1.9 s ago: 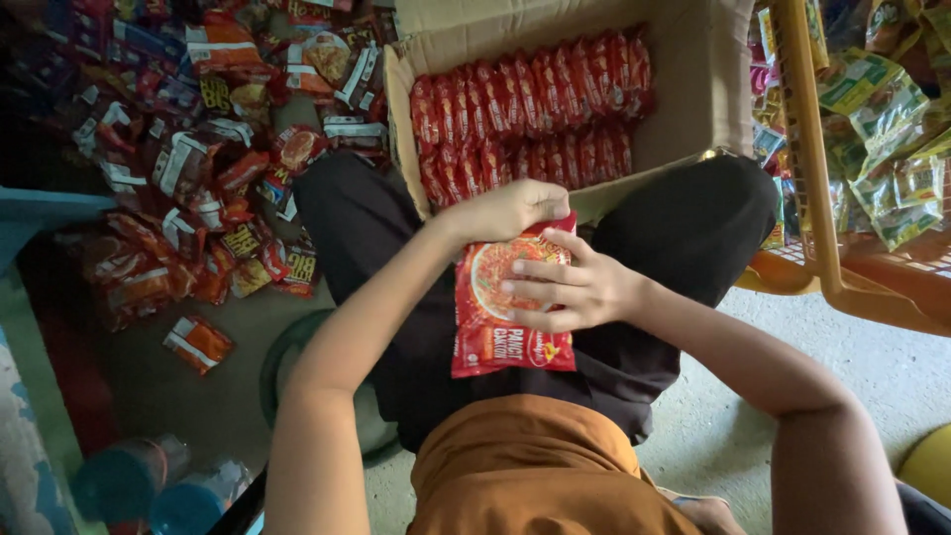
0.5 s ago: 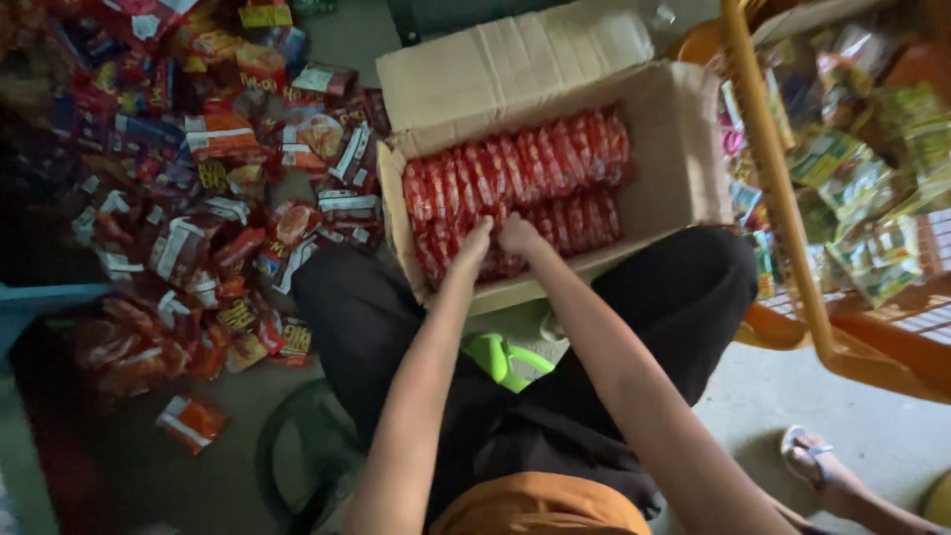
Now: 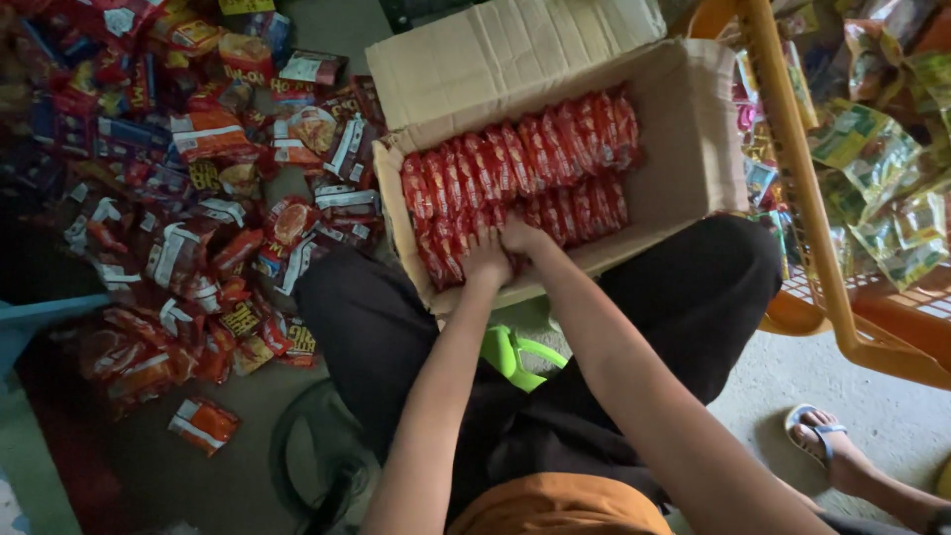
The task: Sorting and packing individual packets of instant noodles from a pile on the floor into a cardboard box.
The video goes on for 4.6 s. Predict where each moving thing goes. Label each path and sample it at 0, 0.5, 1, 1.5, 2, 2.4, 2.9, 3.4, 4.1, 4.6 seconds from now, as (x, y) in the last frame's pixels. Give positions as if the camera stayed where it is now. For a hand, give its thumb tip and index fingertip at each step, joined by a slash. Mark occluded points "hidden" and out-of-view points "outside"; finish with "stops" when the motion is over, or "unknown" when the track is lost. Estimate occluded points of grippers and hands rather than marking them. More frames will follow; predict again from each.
red Pancit Canton noodle packet: (290, 223) (290, 223) (290, 223) (290, 223) (295, 266) (228, 263) (513, 406) (542, 471) (541, 496) (540, 488)
left hand: (498, 260)/(490, 225) (509, 259)/(487, 231) (413, 242)/(396, 213) (316, 259)/(325, 269) (317, 265)/(325, 286) (265, 278)/(263, 262) (495, 363)/(485, 313) (520, 385)/(516, 372) (524, 412)/(514, 382) (505, 387)/(494, 368)
right hand: (499, 233)/(509, 217) (495, 232)/(505, 227) (437, 198)/(434, 195) (325, 257)/(327, 256) (345, 288)/(329, 265) (280, 306)/(257, 238) (540, 306)/(533, 306) (579, 375)/(576, 372) (589, 406)/(595, 403) (654, 390)/(625, 381)

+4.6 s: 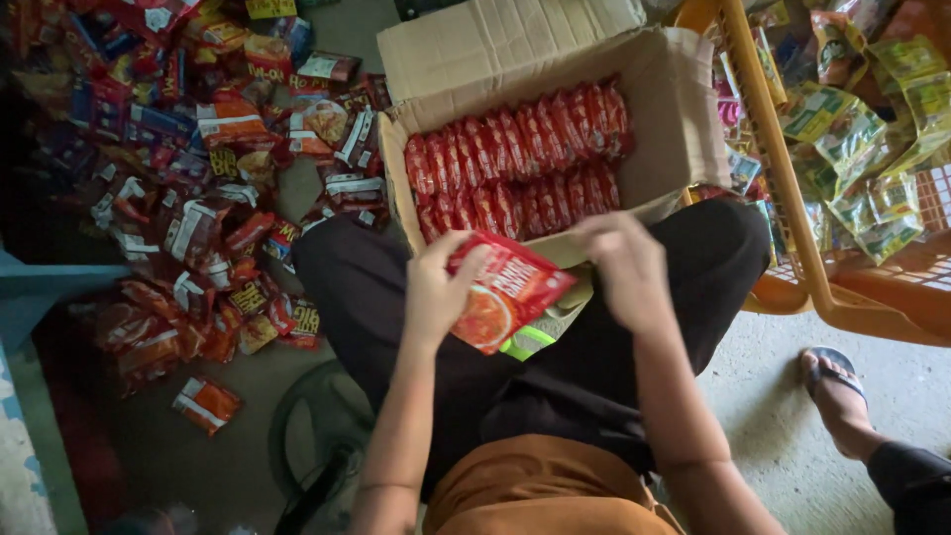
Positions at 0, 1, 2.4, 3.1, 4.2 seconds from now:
red Pancit Canton noodle packet: (502, 290) (515, 199) (492, 190) (508, 170) (519, 220)
left hand: (482, 247)/(473, 237) (498, 232)/(489, 218) (477, 231)/(461, 204) (497, 219)/(465, 193) (546, 227)/(545, 218)
right hand: (605, 234)/(583, 237) (566, 222)/(554, 209) (565, 234)/(572, 233) (565, 231)/(557, 215) (510, 209)/(513, 213)

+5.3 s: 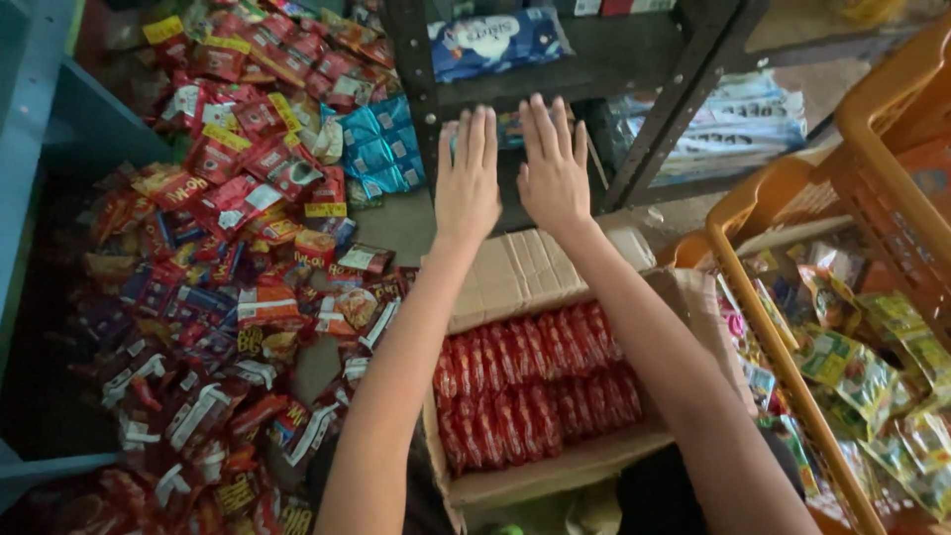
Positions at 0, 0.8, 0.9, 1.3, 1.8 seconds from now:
left hand: (489, 171)/(485, 109) (488, 140)/(472, 101) (488, 142)/(472, 104) (489, 142)/(466, 105) (486, 164)/(462, 122)
right hand: (523, 168)/(529, 104) (518, 99)/(521, 85) (485, 52)/(486, 27) outside (458, 34)/outside

